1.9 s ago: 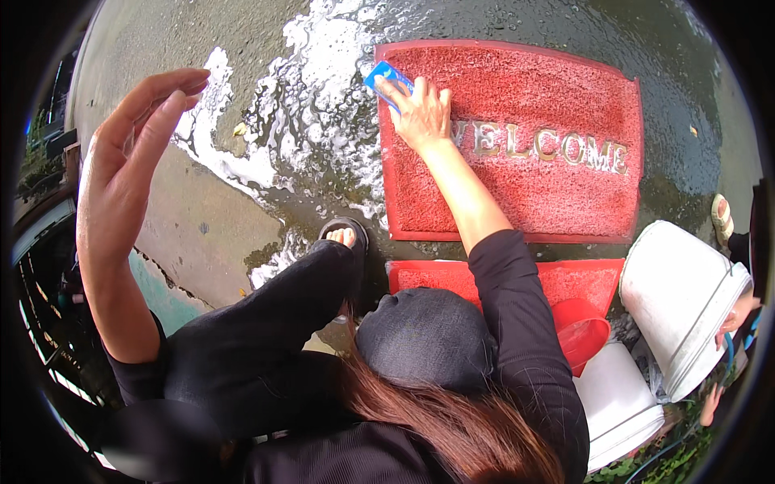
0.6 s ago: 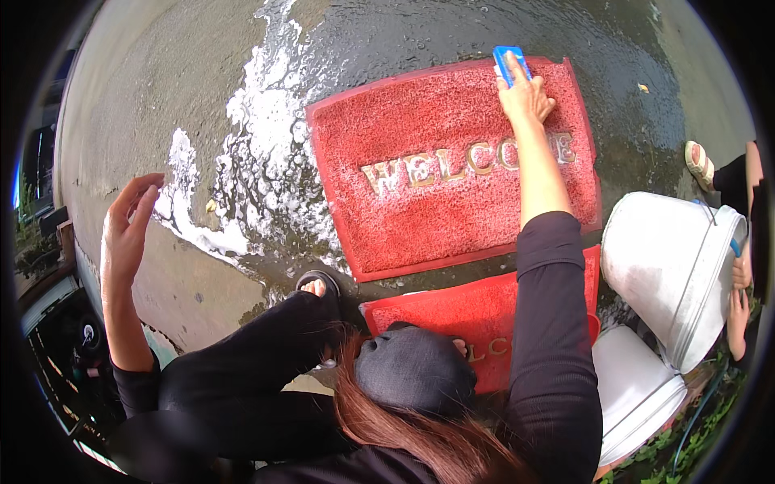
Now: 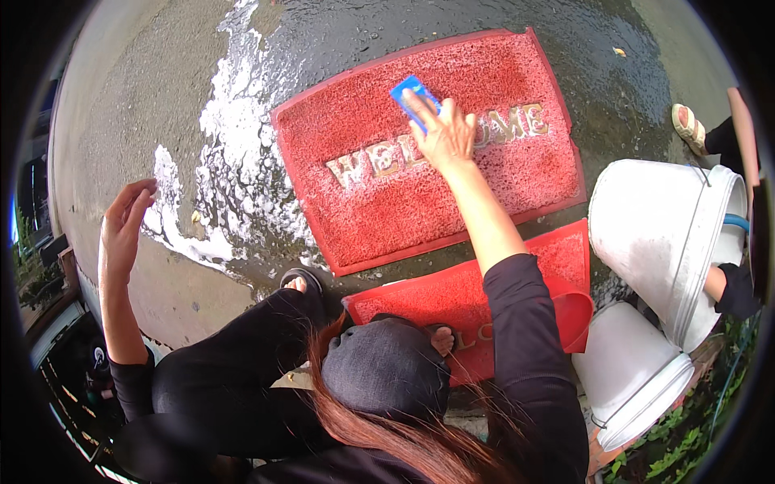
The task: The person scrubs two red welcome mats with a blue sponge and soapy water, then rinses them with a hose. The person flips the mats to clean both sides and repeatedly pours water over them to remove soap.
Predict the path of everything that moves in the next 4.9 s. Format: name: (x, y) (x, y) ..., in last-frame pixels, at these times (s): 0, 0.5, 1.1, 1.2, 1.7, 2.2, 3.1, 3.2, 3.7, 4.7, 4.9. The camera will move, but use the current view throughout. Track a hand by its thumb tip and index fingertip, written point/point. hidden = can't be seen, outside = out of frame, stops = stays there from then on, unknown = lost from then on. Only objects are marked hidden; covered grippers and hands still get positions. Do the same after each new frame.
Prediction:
blue scrub brush: (417, 102) (329, 186) (332, 186) (381, 157) (366, 223) (515, 187) (580, 168) (547, 196) (515, 211) (540, 205) (486, 218)
left hand: (143, 195)/(150, 186) (147, 192)/(156, 183) (133, 219)/(141, 205) (131, 228)/(138, 213) (154, 183)/(162, 169) (162, 166)/(168, 152) (415, 233)/(448, 185) (410, 236)/(440, 187) (411, 234)/(438, 185) (413, 231)/(445, 183) (418, 223)/(444, 181)
right hand: (418, 126)/(409, 98) (346, 199)/(330, 175) (337, 213)/(321, 186) (387, 183)/(376, 151) (379, 244)/(369, 219) (495, 204)/(528, 189) (572, 177)/(596, 170) (544, 198)/(571, 183) (514, 211)/(545, 201) (526, 215)/(553, 206) (470, 234)/(498, 217)

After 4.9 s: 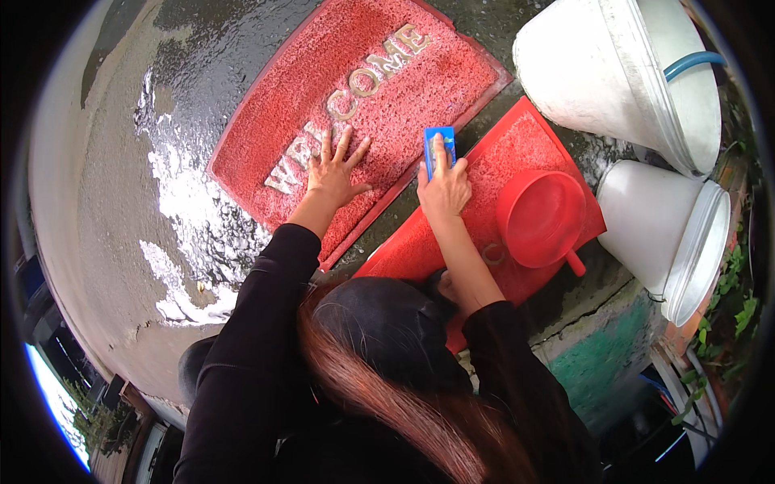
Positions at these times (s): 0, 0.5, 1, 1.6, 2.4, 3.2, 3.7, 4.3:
blue scrub brush: (440, 150) (399, 184) (450, 148) (450, 148) (436, 156) (417, 165) (386, 115) (272, 153)
red plastic water scoop: (541, 219) (541, 219) (547, 210) (508, 150) (719, 283) (678, 236) (718, 268) (626, 243)
left hand: (368, 187)/(369, 139) (327, 161)/(320, 146) (401, 203)/(424, 173) (410, 177)/(410, 139) (444, 176)/(468, 154) (421, 183)/(443, 162) (389, 142)/(373, 101) (257, 149)/(257, 140)
right hand: (421, 171)/(435, 141) (393, 213)/(392, 182) (564, 225)/(587, 216) (529, 196)/(572, 160) (705, 310)/(730, 306) (675, 243)/(667, 248) (713, 317)/(703, 315) (652, 303)/(634, 306)

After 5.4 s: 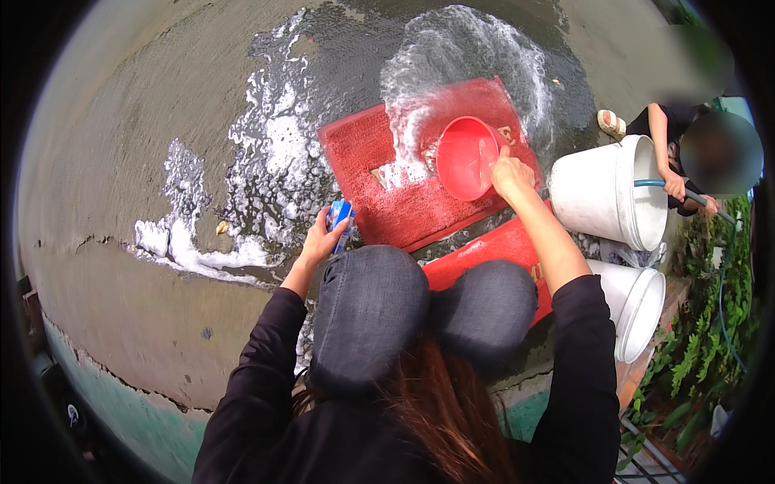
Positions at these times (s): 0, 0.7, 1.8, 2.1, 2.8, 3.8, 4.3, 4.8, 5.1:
blue scrub brush: (340, 221) (368, 211) (475, 209) (389, 225) (420, 161) (334, 174) (353, 185) (356, 184) (366, 117)
red plastic water scoop: (471, 159) (524, 189) (579, 252) (569, 254) (564, 240) (568, 236) (567, 223) (557, 214) (551, 214)
left hand: (346, 221)/(328, 208) (374, 229)/(366, 197) (460, 222)/(484, 225) (382, 239)/(408, 232) (422, 176)/(438, 164) (343, 173)/(339, 154) (359, 188)/(359, 167) (359, 188)/(363, 170) (370, 126)/(374, 108)
right hand: (499, 164)/(506, 152) (542, 238)/(551, 209) (576, 290)/(592, 290) (572, 290)/(583, 289) (566, 278)/(577, 276) (571, 273)/(581, 271) (571, 262)/(582, 259) (558, 255)/(578, 249) (555, 253)/(575, 247)

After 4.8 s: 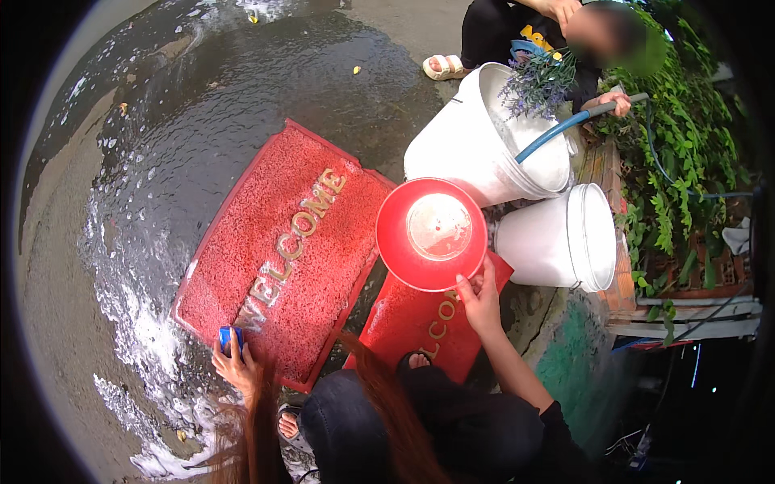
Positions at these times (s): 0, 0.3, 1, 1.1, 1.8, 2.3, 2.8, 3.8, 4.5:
blue scrub brush: (231, 341) (194, 272) (230, 327) (227, 325) (185, 353) (203, 312) (243, 269) (217, 377) (218, 365)
red plastic water scoop: (431, 235) (425, 241) (578, 246) (633, 253) (598, 245) (580, 241) (623, 256) (339, 215) (278, 319)
left hand: (237, 340)/(226, 326) (203, 277)/(193, 259) (238, 336)/(231, 317) (235, 336)/(227, 315) (193, 361)/(179, 335) (211, 321)/(202, 295) (247, 279)/(236, 250) (224, 381)/(203, 365) (227, 370)/(206, 353)
right hand: (459, 279)/(479, 253) (454, 281)/(474, 254) (593, 302)/(604, 279) (631, 301)/(643, 287) (543, 251)/(542, 243) (596, 259)/(588, 265) (643, 295)/(632, 301) (373, 206)/(383, 195) (309, 332)/(282, 307)

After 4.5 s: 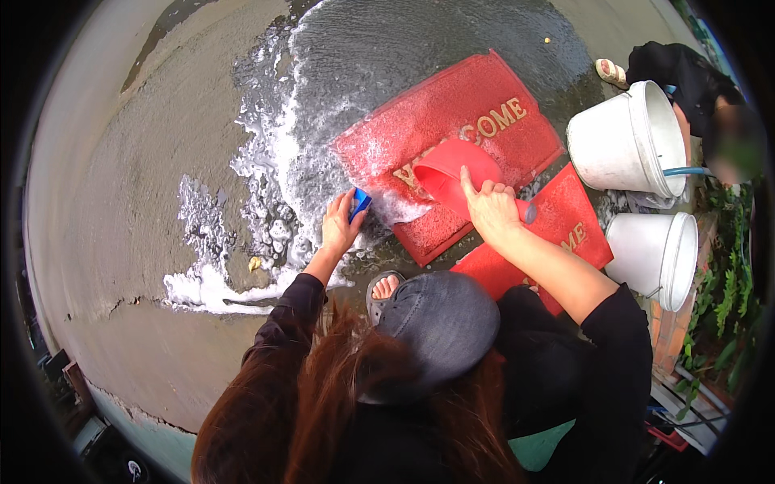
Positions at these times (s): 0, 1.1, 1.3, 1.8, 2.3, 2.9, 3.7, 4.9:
blue scrub brush: (357, 204) (423, 152) (415, 153) (425, 186) (425, 183) (380, 186) (321, 239) (457, 116)
red plastic water scoop: (457, 177) (674, 256) (650, 247) (646, 247) (697, 275) (615, 237) (495, 161) (648, 244)
left hand: (363, 213)/(351, 190) (421, 164)/(425, 133) (413, 168)/(422, 132) (425, 202)/(430, 165) (423, 195)/(429, 162) (381, 197)/(373, 169) (327, 248)/(312, 225) (453, 129)/(465, 92)
right hand: (477, 198)/(466, 168) (677, 274)/(688, 257) (655, 257)/(659, 238) (652, 255)/(650, 250) (701, 304)/(694, 305) (641, 262)/(633, 260) (519, 180)/(510, 147) (667, 290)/(662, 288)

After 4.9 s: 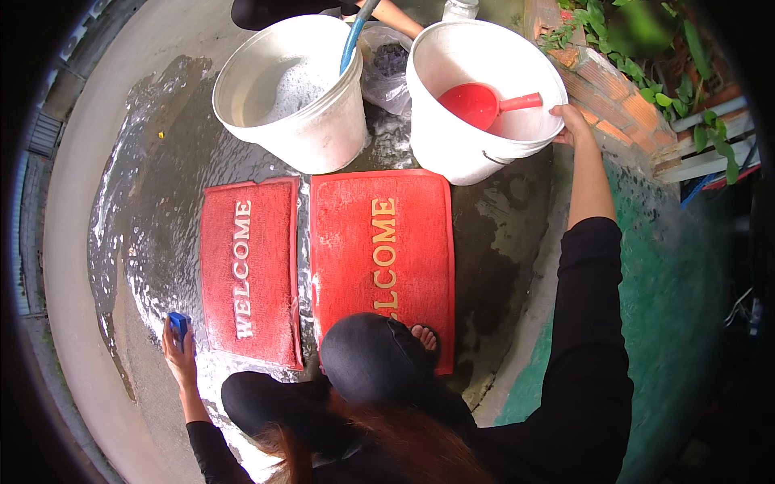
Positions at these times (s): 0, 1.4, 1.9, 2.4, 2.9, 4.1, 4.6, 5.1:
blue scrub brush: (178, 330) (201, 332) (206, 326) (195, 267) (276, 246) (270, 123) (291, 108) (338, 140)
blue hose with gray pipe section: (361, 18) (382, 6) (365, 12) (361, 60) (367, 73) (471, 53) (461, 161) (425, 148)
smaller white bucket: (482, 99) (536, 136) stops
left hand: (185, 336)/(167, 319) (215, 342)/(186, 319) (220, 339)/(190, 313) (198, 272)/(180, 242) (249, 230)/(281, 221) (238, 118)/(256, 103) (262, 102)/(284, 94) (301, 139)/(325, 116)
right hand: (548, 108)/(546, 110) (373, 40)/(370, 23) (339, 50)/(349, 30) (314, 100)/(329, 78) (326, 101)/(341, 80) (644, 37)/(637, 20) (644, 225)/(655, 205) (312, 99)/(331, 114)

